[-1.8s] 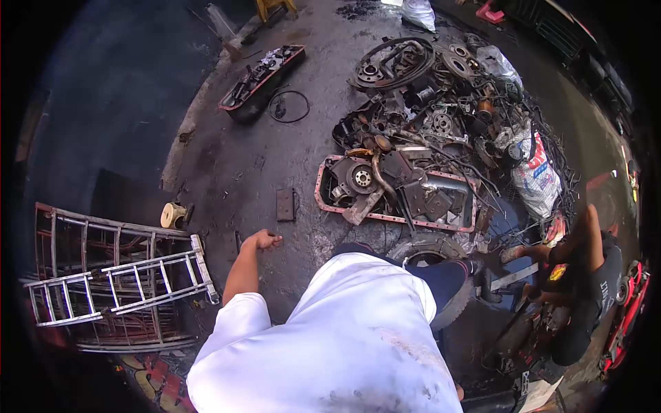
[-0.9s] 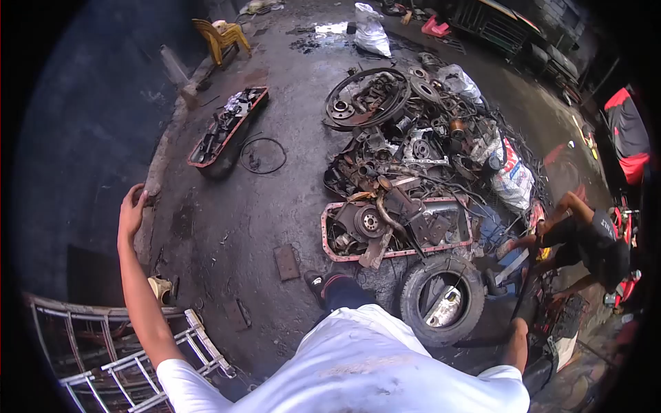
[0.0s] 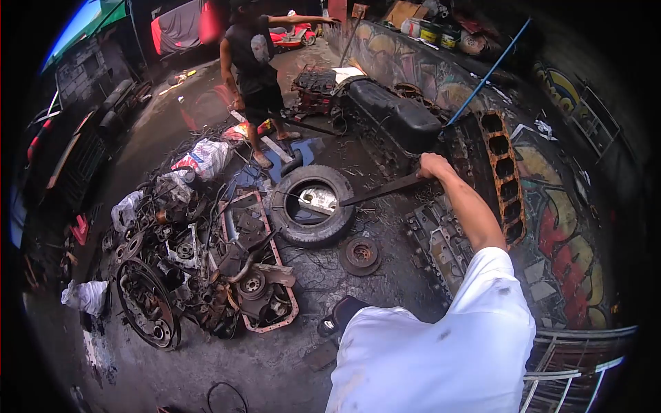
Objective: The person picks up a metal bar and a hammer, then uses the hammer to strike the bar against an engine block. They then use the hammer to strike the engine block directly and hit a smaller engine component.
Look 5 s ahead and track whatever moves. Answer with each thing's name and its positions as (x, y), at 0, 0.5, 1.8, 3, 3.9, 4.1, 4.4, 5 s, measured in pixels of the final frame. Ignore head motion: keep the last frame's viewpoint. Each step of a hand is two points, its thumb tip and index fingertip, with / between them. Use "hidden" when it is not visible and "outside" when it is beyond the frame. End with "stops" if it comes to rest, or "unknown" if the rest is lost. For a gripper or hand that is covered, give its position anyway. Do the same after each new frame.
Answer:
flat dark metal bar: (386, 189) (484, 316) (421, 368) hidden hidden hidden hidden hidden
left hand: (224, 378)/(223, 378) (276, 323)/(276, 322) (344, 267)/(354, 268) (377, 257)/(382, 255) (275, 230)/(278, 227) (263, 225)/(265, 224) (245, 212)/(245, 210) (106, 97)/(102, 100)
right hand: (419, 177)/(424, 168) (512, 309)/(518, 304) (400, 395)/(398, 398) (453, 270)/(462, 275) (392, 212)/(403, 211) (389, 212)/(399, 213) (348, 185)/(352, 185) (239, 60)/(239, 59)

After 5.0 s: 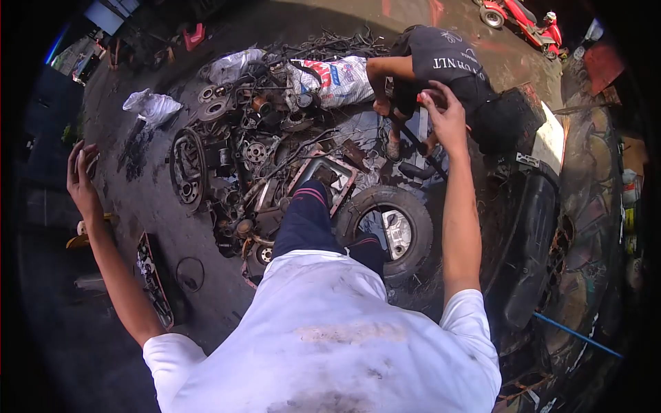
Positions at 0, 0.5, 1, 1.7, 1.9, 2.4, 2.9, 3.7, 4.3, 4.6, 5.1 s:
left hand: (82, 153)/(85, 141) (219, 120)/(219, 118) (260, 96)/(262, 94) (276, 21)/(279, 19) (275, 28)/(278, 27) (256, 17)/(258, 15) (409, 30)/(411, 31) outside (470, 0)/(471, 3) (427, 7)/(426, 8) (436, 9)/(434, 10)
right hand: (425, 95)/(431, 85) (425, 41)/(442, 32) (416, 54)/(435, 45) (424, 47)/(438, 31) (443, 50)/(455, 33) (508, 66)/(519, 56) (540, 66)/(551, 65) (496, 60)/(507, 64) (493, 50)/(501, 54) (479, 40)/(481, 45) (484, 27)/(488, 33)

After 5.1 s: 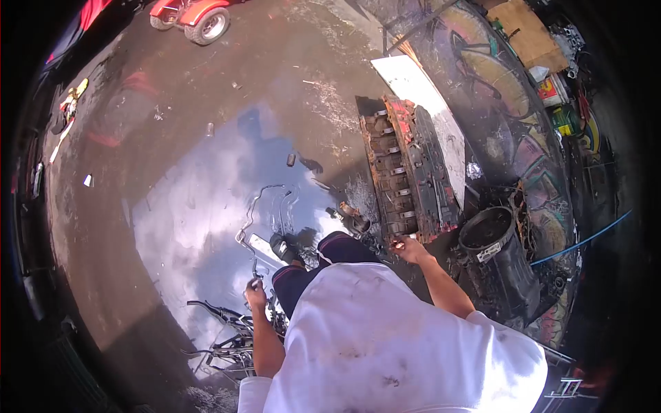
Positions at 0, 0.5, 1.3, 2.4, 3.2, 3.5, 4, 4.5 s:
black-handled hammer: hidden hidden outside (508, 27) (500, 14) outside outside (438, 46)
left hand: (263, 284)/(258, 283) outside outside (491, 18)/(492, 15) (491, 22)/(493, 19) (464, 44)/(468, 48) (422, 55)/(422, 60) (426, 85)/(427, 87)
right hand: (392, 249)/(397, 239) (422, 233)/(425, 234) (408, 15)/(410, 18) (504, 42)/(507, 43) (448, 43)/(444, 42) (379, 19)/(379, 19) (349, 16)/(348, 16) (344, 71)/(341, 66)

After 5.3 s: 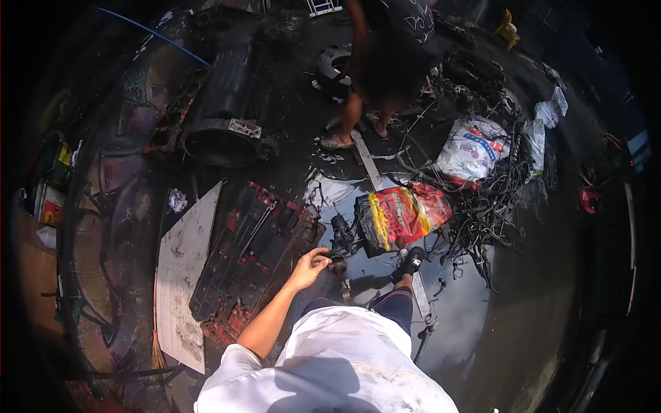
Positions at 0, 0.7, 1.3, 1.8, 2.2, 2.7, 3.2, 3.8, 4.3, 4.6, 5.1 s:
black-handled hammer: (452, 354) (543, 207) (526, 148) (475, 100) (450, 82) (365, 32) outside outside (371, 32) stops
left hand: (329, 259)/(326, 244) (311, 75)/(286, 59) (323, 59)/(311, 45) (327, 74)/(315, 65) (321, 81)/(312, 78) (360, 142)/(353, 150) (399, 172)/(391, 178) (362, 148)/(356, 156) (373, 148)/(369, 154) (362, 137)/(356, 144) (365, 133)/(359, 140)
right hand: (402, 366)/(409, 373) (506, 268)/(510, 274) (484, 226)/(488, 232) (466, 185)/(471, 189) (457, 167)/(461, 170) (393, 118)/(397, 118) (307, 66)/(315, 65) (364, 99)/(368, 94) (404, 107)/(407, 104) stops

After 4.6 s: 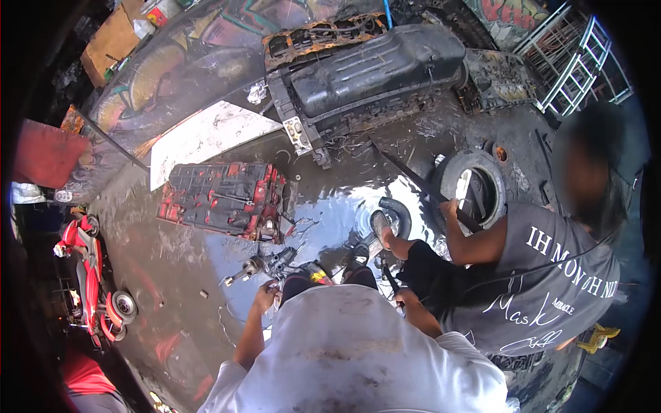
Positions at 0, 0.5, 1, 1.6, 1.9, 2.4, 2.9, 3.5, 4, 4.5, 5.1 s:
black-handled hammer: (391, 282) (393, 284) (380, 284) (382, 254) (380, 238) (384, 203) (407, 179) (331, 149) (343, 154) (376, 228) (384, 227)
left hand: (278, 288)/(277, 281) (280, 290)/(280, 284) (276, 298)/(276, 292) (286, 294)/(286, 287) (281, 284)/(282, 277) (274, 306)/(270, 300) (221, 247)/(222, 249) (222, 250)/(222, 256) (234, 246)/(230, 256) (239, 243)/(233, 254) (229, 247)/(222, 257)
right hand: (391, 300)/(394, 303) (389, 299)/(393, 303) (382, 307)/(384, 306) (373, 268)/(376, 277) (372, 247)/(372, 258) (378, 211)/(380, 216) (399, 185)/(398, 194) (325, 150)/(326, 154) (338, 162)/(341, 167) (371, 235)/(375, 233) (378, 237)/(378, 240)

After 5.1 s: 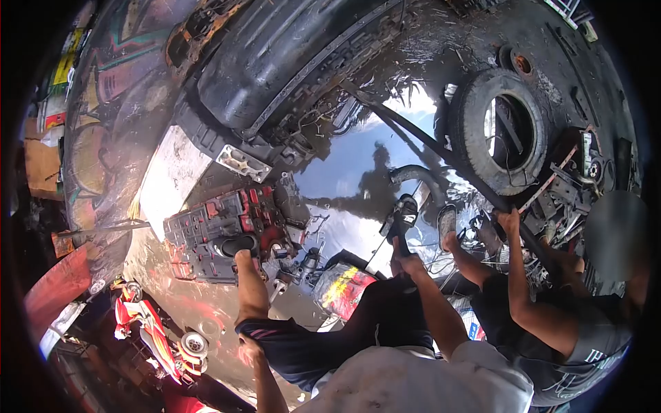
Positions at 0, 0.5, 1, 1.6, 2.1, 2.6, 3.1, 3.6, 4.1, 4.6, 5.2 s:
black-handled hammer: (401, 240) (387, 242) (389, 242) (389, 240) (370, 183) (379, 168) (328, 258) (333, 300) (349, 285) (339, 297) (364, 266)
left hand: (239, 332)/(240, 337) (236, 331)/(241, 333) (234, 331)/(236, 334) (231, 330)/(234, 334) (232, 314)/(224, 317) (268, 280)/(246, 273) (336, 246)/(342, 245) (340, 300)/(340, 306) (358, 284)/(360, 286) (348, 304)/(349, 309) (371, 277)/(370, 282)
right hand: (395, 259)/(397, 259) (386, 259)/(396, 238) (386, 261)/(396, 238) (388, 258)/(398, 235) (360, 186)/(363, 192) (373, 180)/(376, 181) (495, 155)/(479, 148) (351, 99)/(336, 97) (484, 159)/(468, 164) (376, 136)/(370, 128) (362, 251)/(365, 245)

